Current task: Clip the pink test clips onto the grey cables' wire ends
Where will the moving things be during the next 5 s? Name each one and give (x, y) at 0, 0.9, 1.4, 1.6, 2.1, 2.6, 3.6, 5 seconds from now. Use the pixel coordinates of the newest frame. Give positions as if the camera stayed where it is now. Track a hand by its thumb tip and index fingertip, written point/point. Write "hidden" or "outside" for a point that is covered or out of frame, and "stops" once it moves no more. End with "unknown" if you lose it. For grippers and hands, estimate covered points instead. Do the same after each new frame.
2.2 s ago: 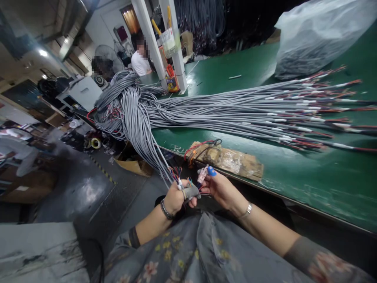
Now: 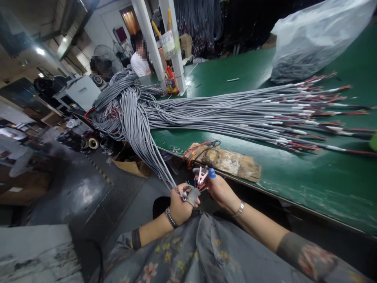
left hand: (201, 187)/(196, 196) (198, 197)/(194, 203) (198, 189)/(194, 200) (205, 197)/(199, 203) (196, 188)/(193, 199) (196, 191)/(193, 197) (202, 190)/(197, 195) (203, 188)/(199, 196)
right hand: (209, 168)/(196, 178) (196, 191)/(197, 193) (197, 191)/(198, 191) (194, 189)/(196, 193) (195, 189)/(197, 191) (196, 187)/(195, 189) (208, 166)/(198, 175) (209, 170)/(199, 174)

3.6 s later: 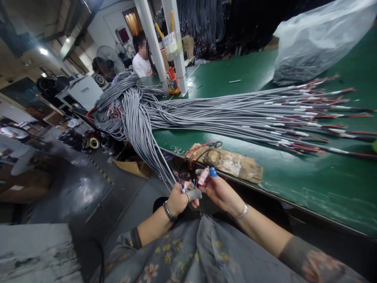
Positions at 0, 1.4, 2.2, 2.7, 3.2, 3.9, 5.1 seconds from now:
right hand: (210, 167)/(200, 175) (210, 170)/(200, 175) (198, 191)/(201, 195) (209, 171)/(208, 183) unknown

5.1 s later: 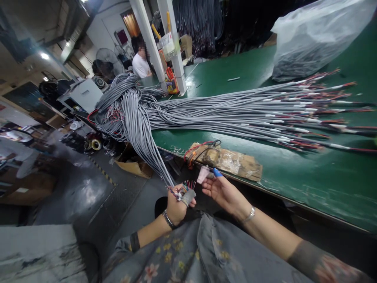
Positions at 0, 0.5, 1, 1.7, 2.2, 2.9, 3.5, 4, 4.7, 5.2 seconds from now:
bunch of grey cables: (168, 178) (168, 179) (169, 183) (166, 188) (160, 188) (163, 181) (168, 175) (167, 182) stops
left hand: (197, 188)/(193, 195) (197, 187)/(194, 196) (202, 198)/(202, 187) (198, 207)/(203, 201) (148, 186)/(155, 184) (180, 192)/(187, 184) (199, 189)/(201, 193) (204, 205)/(202, 205) (198, 191)/(197, 205) (206, 198)/(201, 210)
right hand: (210, 168)/(206, 177) (206, 179)/(207, 181) (206, 193)/(204, 191) (209, 206)/(206, 206) (218, 207)/(210, 209) (196, 208)/(199, 217) (200, 199)/(204, 206) (197, 196)/(201, 197) (201, 192)/(201, 198) (197, 191)/(197, 193)

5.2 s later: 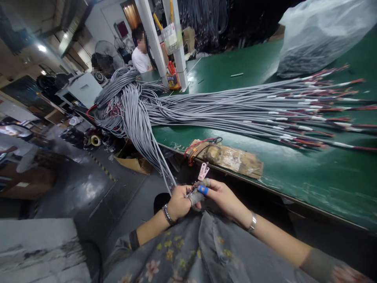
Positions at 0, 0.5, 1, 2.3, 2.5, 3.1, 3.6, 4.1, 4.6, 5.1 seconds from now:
left hand: (206, 194)/(200, 206) (204, 190)/(200, 206) (203, 189)/(199, 204) (199, 187)/(197, 195) (200, 188)/(198, 195) (200, 193)/(197, 201) (200, 186)/(199, 194) (197, 185)/(197, 193) (198, 186)/(196, 195) (196, 185)/(196, 196)
right hand: (197, 188)/(197, 190) (198, 187)/(198, 189) (197, 185)/(200, 190) (207, 170)/(205, 179) (209, 165)/(198, 173) (210, 162)/(199, 171) (210, 165)/(197, 171) (208, 164)/(196, 169) (208, 161)/(198, 168) (207, 165)/(198, 169)

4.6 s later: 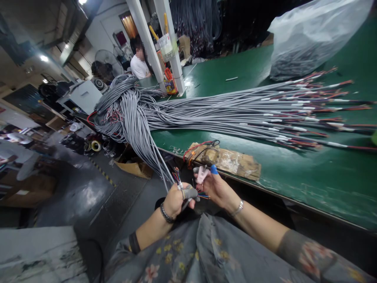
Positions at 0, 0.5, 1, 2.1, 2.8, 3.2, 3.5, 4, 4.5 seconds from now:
left hand: (198, 189)/(196, 198) (195, 188)/(196, 200) (195, 189)/(195, 200) (198, 187)/(196, 197) (198, 198)/(196, 209) (198, 192)/(197, 204) (203, 196)/(200, 207) (196, 190)/(196, 203) (199, 192)/(198, 200)
right hand: (207, 164)/(197, 171) (206, 168)/(197, 173) (207, 167)/(198, 172) (207, 168)/(197, 170) (195, 194)/(197, 196) (198, 196)/(198, 192) (196, 191)/(197, 195) (195, 190)/(197, 193) (208, 169)/(198, 176)

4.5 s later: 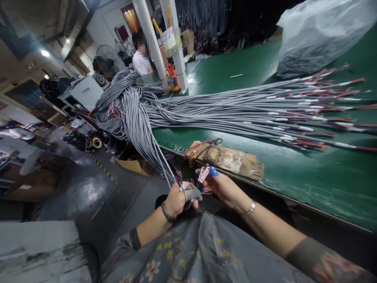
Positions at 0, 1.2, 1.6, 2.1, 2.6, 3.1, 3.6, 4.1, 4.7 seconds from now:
left hand: (200, 190)/(199, 198) (199, 190)/(198, 199) (201, 188)/(200, 196) (197, 190)/(196, 199) (198, 182)/(198, 193) (198, 188)/(199, 198) (203, 194)/(199, 207) (199, 188)/(198, 202) (196, 188)/(197, 201)
right hand: (210, 167)/(200, 174) (207, 168)/(203, 176) (209, 167)/(199, 172) (209, 167)/(201, 173) (209, 168)/(201, 170) (211, 167)/(200, 170) (198, 190)/(199, 193) (199, 190)/(200, 190) (193, 187)/(198, 190)

